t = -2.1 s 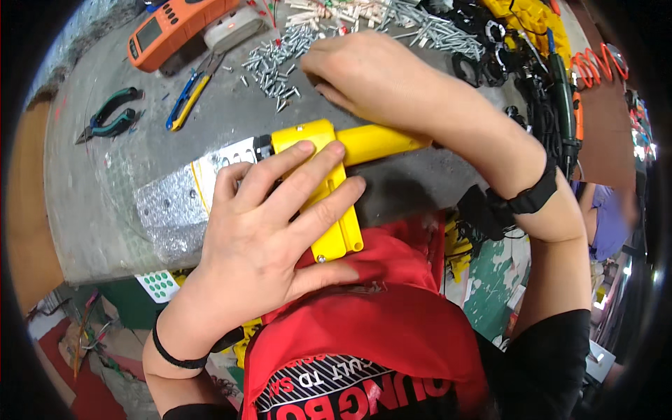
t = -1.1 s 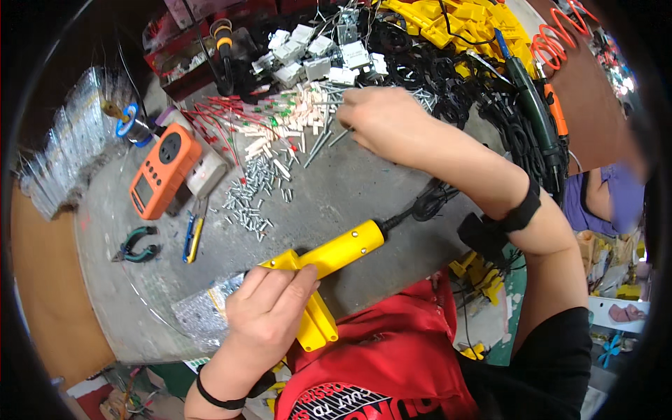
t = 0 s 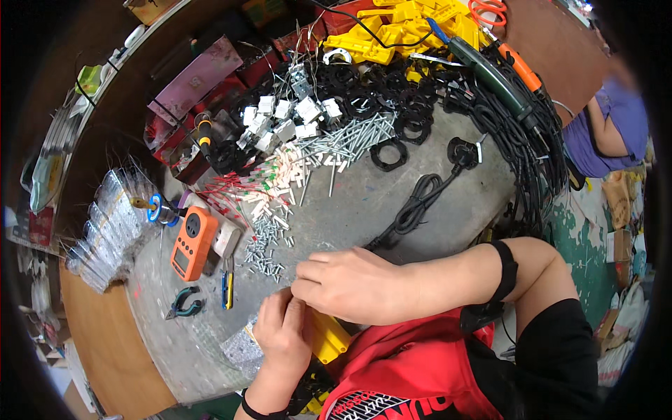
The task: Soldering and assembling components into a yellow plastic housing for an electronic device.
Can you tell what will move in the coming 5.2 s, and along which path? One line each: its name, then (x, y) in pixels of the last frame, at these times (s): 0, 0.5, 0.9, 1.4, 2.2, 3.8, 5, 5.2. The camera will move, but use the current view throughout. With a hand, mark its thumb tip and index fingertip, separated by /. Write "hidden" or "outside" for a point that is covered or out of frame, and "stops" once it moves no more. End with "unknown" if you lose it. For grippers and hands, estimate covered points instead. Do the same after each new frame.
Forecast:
yellow-handled heating tool with cord: (320, 323) (319, 310) (315, 303) (318, 308) (323, 302) (308, 295) (317, 292) (324, 281)
dark green electric screwdriver: (491, 79) (491, 79) (491, 79) (491, 79) (491, 79) (260, 270) (186, 349) (194, 329)
long silver screw: hidden (325, 301) (332, 280) (354, 294) hidden hidden hidden hidden
left hand: (303, 310)/(300, 291) (297, 293)/(300, 278) (297, 281)/(296, 273) (327, 288)/(326, 259) (329, 286)/(317, 278) (355, 283)/(342, 263) (345, 335)/(344, 309) (357, 336)/(354, 312)
right hand: (318, 299)/(308, 288) (320, 288)/(312, 278) (336, 279)/(332, 271) (361, 291)/(364, 284) (374, 298)/(361, 277) (361, 308)/(311, 222) (227, 363)/(199, 293) (214, 314)/(217, 266)

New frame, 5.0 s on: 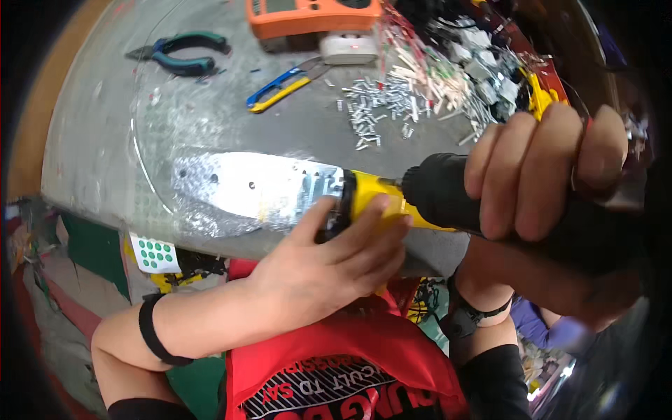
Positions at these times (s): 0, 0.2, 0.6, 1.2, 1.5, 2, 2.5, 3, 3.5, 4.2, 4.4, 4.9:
yellow-handled heating tool with cord: (373, 202) (393, 201) (395, 204) (392, 180) (396, 176) (397, 182) (399, 181) (376, 196) (361, 215) (361, 224) (365, 221) (357, 213)
dark green electric screwdriver: (525, 205) (507, 161) (507, 207) (534, 310) (450, 349) (458, 352) (491, 350) (547, 350) (493, 206) (488, 211) (488, 211) (497, 225)
left hand: (358, 271)/(389, 247) (371, 282)/(398, 258) (370, 288)/(399, 261) (373, 246)/(412, 222) (382, 236)/(400, 227) (381, 251)/(409, 229) (387, 272)/(413, 231) (378, 279)/(403, 245) (309, 231)/(320, 179) (300, 235)/(310, 196) (302, 238)/(311, 197) (307, 238)/(321, 180)
right hand: (586, 315)/(574, 160) (567, 209)/(487, 101) (583, 353)/(568, 164) unknown

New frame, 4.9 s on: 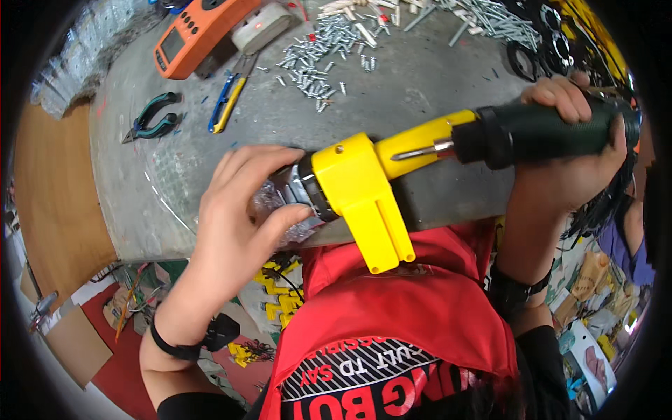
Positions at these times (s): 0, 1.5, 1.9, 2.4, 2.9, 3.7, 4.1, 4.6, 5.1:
yellow-handled heating tool with cord: (352, 176) (364, 181) (367, 181) (350, 188) (347, 197) (366, 190) (365, 189) (364, 189) (365, 176)
dark green electric screwdriver: (541, 131) (532, 158) (537, 162) (523, 100) (515, 85) (513, 116) (516, 120) (514, 121) (529, 100)
left hand: (308, 220)/(295, 162) (345, 225)/(304, 163) (345, 223)/(304, 160) (284, 188)/(291, 165) (292, 194)/(298, 178) (306, 198)/(311, 184) (306, 199)/(308, 185) (304, 197)/(307, 183) (295, 179)/(298, 167)
right hand: (612, 122)/(577, 76) (600, 151)/(571, 110) (608, 155)/(578, 111) (595, 83)/(552, 47) (582, 76)/(539, 46) (581, 80)/(561, 64) (582, 86)/(564, 70) (583, 90)/(565, 69) (598, 86)/(564, 48)

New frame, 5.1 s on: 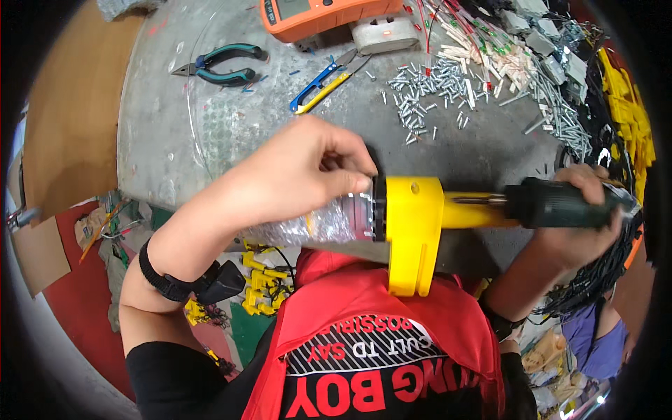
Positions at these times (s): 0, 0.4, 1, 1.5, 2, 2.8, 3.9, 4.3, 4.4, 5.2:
yellow-handled heating tool with cord: (413, 210) (385, 178) (356, 191) (396, 150) (357, 201) (357, 201) (376, 166) (195, 285) (221, 295) hidden
dark green electric screwdriver: (562, 205) (614, 229) stops
white sheet of green round stickers: (226, 240) (226, 240) (226, 240) (226, 240) (224, 239) (214, 246) hidden hidden (225, 241) (225, 241)
left hand: (356, 191)/(360, 179) (305, 230)/(315, 153) (275, 214)/(287, 160) (245, 187)/(241, 140) (234, 247)/(243, 233) (237, 244)/(234, 237) (444, 193)/(511, 169) (291, 283)/(298, 273) (276, 289)/(267, 275) (172, 239)/(168, 237)
right hand: (616, 216)/(606, 175) (614, 242)/(620, 233) (477, 220)/(496, 192) (502, 205)/(514, 175) (253, 260)/(240, 251) (243, 234)/(247, 225) (551, 226)/(569, 195) (575, 227)/(584, 193) (484, 277)/(484, 233) (401, 239)/(393, 226)

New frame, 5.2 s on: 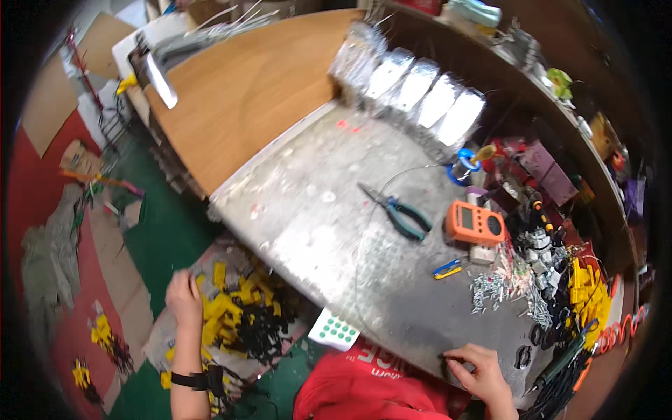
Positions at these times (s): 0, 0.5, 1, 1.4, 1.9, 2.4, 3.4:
bubble-wrapped heating plate with white wires: (355, 58) (347, 51) (327, 14) (501, 350) (518, 346) (513, 340) (513, 341)
black plastic ring: (523, 357) (523, 357) (523, 357) (515, 359) (513, 346) (488, 351) hidden
left hand: (193, 280)/(190, 274) (351, 71)/(328, 54) (333, 33)/(310, 11) (414, 357)/(456, 323) (435, 373)/(478, 335) (449, 356)/(487, 322) (444, 378)/(492, 343)
right hand: (451, 364)/(448, 356) (489, 393)/(490, 386) (502, 371)/(504, 367) (502, 372)/(511, 367) (518, 357)/(524, 350) (486, 365)/(493, 356) (576, 298)/(577, 296)

